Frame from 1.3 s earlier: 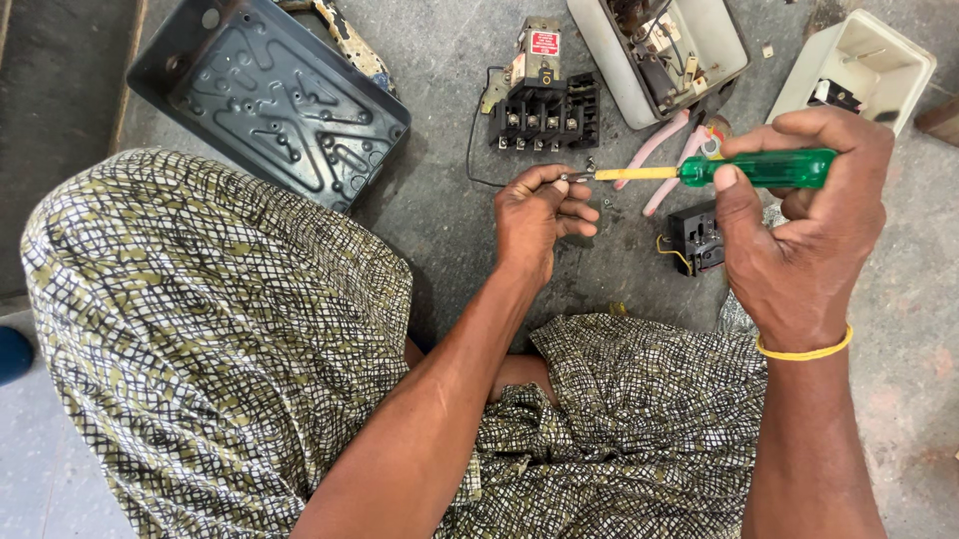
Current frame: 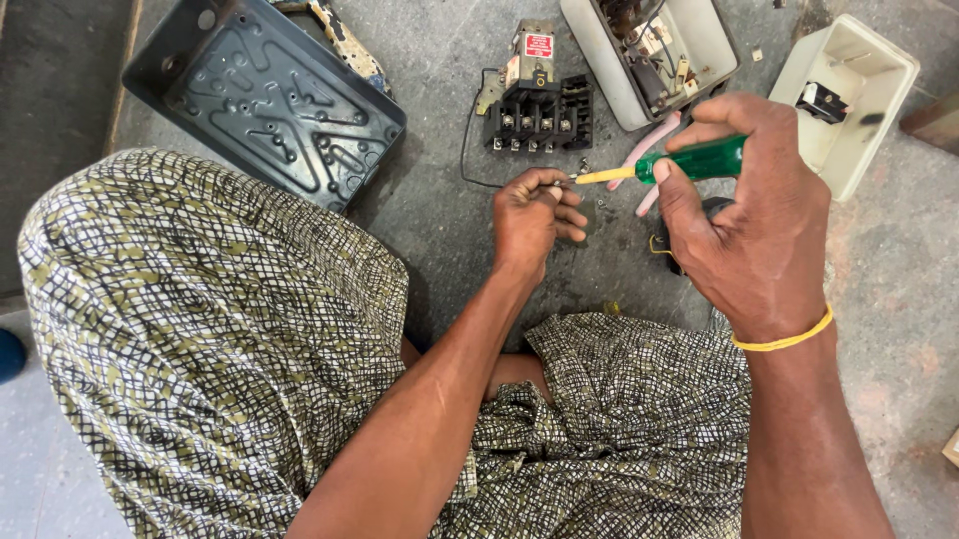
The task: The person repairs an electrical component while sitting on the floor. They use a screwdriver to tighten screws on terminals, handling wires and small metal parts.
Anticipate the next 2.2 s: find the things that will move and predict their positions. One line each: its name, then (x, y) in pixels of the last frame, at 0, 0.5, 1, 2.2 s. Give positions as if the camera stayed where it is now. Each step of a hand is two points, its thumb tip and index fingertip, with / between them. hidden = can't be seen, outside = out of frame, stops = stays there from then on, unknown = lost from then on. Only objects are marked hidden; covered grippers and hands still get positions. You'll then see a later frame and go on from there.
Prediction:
green-handled screwdriver with yellow shaft: (664, 166) (681, 142) (655, 126) (646, 117)
left hand: (554, 188)/(569, 182) (542, 189)/(551, 174) (546, 177)/(544, 153) (546, 175)/(545, 149)
right hand: (666, 160)/(716, 117) (676, 137)/(737, 101) (662, 124)/(708, 81) (657, 122)/(702, 67)

